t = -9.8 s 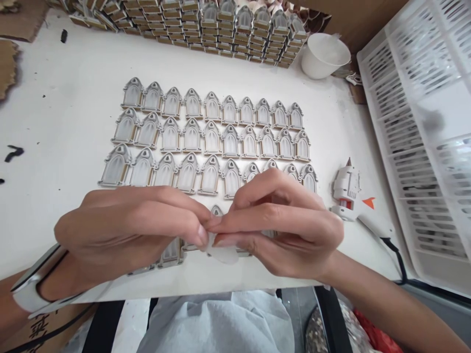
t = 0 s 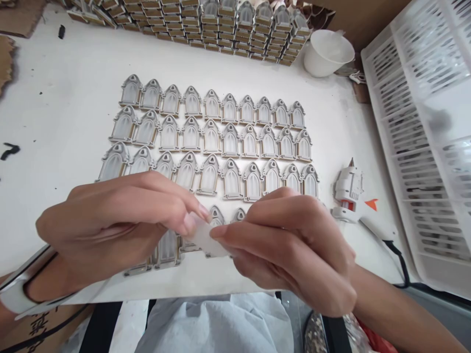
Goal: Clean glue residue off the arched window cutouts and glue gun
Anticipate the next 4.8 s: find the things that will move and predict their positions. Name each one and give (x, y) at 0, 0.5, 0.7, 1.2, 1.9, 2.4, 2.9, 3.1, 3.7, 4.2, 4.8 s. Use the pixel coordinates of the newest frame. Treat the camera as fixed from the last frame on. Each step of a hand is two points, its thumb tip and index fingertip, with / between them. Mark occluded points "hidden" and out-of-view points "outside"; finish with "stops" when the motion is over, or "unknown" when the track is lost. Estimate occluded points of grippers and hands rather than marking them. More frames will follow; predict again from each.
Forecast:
translucent arched plastic film: (206, 237) (196, 233) (196, 231) hidden hidden hidden hidden hidden hidden hidden hidden
thin strand of dried glue: hidden hidden hidden hidden hidden hidden (235, 207) (240, 201) (240, 205) (245, 201) (248, 204)
left hand: (178, 211)/(195, 233) (176, 211)/(185, 234) (176, 211)/(174, 233) (169, 146)/(162, 143) (46, 105)/(28, 88) (238, 193)/(243, 206) (225, 199)/(240, 228) (232, 198)/(241, 228) (238, 211)/(247, 225) (242, 213)/(240, 225) (242, 222)/(245, 236)

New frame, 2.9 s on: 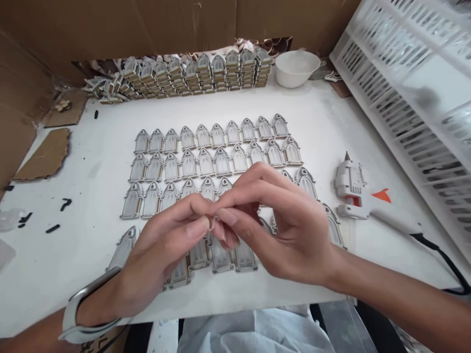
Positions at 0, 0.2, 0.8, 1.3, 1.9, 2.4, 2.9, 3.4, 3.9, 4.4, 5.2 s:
thin strand of dried glue: (211, 223) (215, 217) (216, 220) (220, 216) (222, 218) (220, 223) (218, 225) (214, 225) (191, 211) (206, 221) (209, 218)
left hand: (206, 217)/(221, 239) (208, 216)/(221, 239) (216, 225)/(226, 236) (219, 226)/(222, 237) (221, 234)/(227, 246) (226, 241)/(222, 247) (223, 243)/(221, 248) (210, 238)/(213, 242) (203, 222)/(211, 243) (204, 222)/(213, 241) (199, 219)/(206, 235)
right hand: (216, 214)/(208, 218) (218, 211)/(213, 215) (216, 214)/(213, 218) (225, 205)/(223, 212) (227, 200)/(224, 206) (225, 201)/(226, 205) (227, 196)/(229, 202) (214, 228)/(207, 218) (218, 216)/(217, 219) (210, 233)/(203, 218) (202, 230)/(213, 223)

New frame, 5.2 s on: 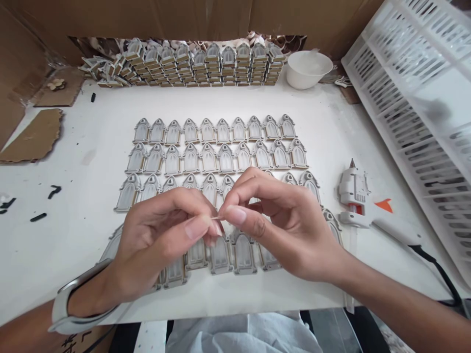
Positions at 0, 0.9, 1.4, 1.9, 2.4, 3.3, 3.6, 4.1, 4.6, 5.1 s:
thin strand of dried glue: (216, 218) (214, 218) (218, 225) (216, 227) (214, 231) (217, 241) stops
left hand: (205, 218)/(212, 237) (205, 214)/(209, 235) (210, 217)/(211, 240) (205, 217)/(206, 237) (200, 218)/(202, 238) (202, 222)/(204, 239) (205, 220)/(203, 237) stops
right hand: (209, 231)/(220, 223) (218, 223)/(223, 234) (210, 275)/(222, 233) (216, 273)/(230, 242) (219, 280)/(227, 241) (225, 292)/(226, 248) (222, 290)/(227, 247) (222, 294)/(227, 248) (219, 293)/(226, 251) (220, 290)/(225, 251)

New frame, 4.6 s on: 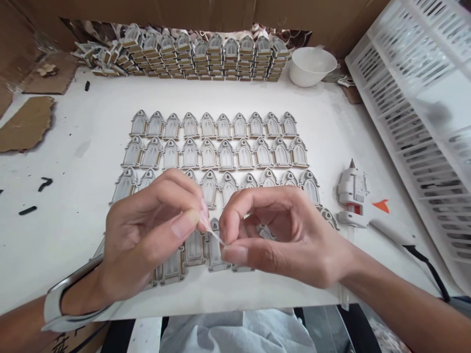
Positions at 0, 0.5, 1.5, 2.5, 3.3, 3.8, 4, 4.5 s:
left hand: (203, 213)/(203, 233) (200, 209)/(201, 232) (198, 191)/(198, 219) (204, 198)/(213, 210) (223, 196)/(217, 185) (211, 182)/(198, 164) (207, 181)/(196, 163) (210, 223)/(198, 190)
right hand: (219, 292)/(227, 249) (220, 289)/(226, 248) (218, 276)/(226, 238) (207, 231)/(213, 204) (221, 200)/(215, 193) (227, 171)/(212, 161) (249, 147)/(235, 142) (382, 225)/(359, 195)

